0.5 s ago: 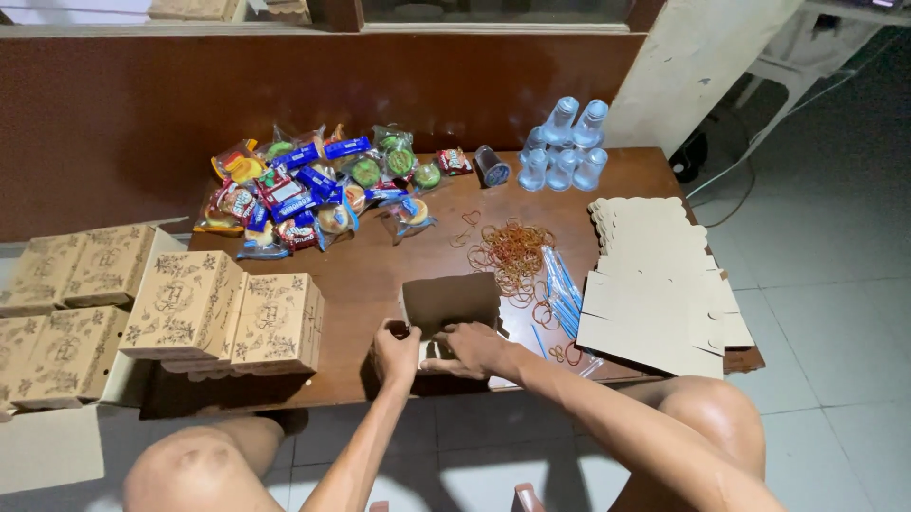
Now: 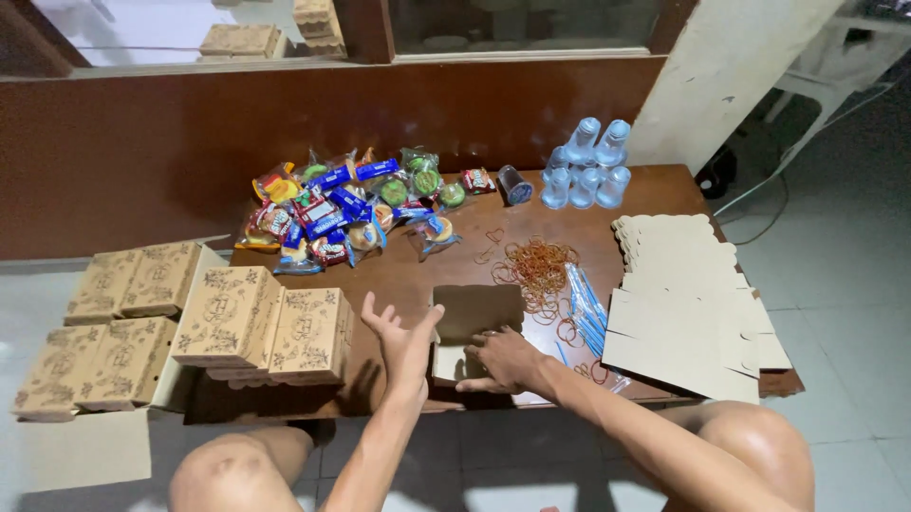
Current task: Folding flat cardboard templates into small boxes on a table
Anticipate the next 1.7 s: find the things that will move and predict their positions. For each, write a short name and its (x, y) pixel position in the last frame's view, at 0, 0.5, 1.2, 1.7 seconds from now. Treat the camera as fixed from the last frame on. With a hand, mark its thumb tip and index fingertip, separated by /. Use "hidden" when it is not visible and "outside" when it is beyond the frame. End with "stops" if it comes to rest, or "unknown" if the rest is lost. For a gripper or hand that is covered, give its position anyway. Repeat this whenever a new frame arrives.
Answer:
left hand: (442, 307)/(370, 295) (407, 383)/(387, 353) (453, 394)/(443, 379) (461, 402)/(456, 390)
right hand: (457, 388)/(467, 353) (500, 375)/(504, 331) (531, 391)/(537, 344) (536, 377)/(549, 334)

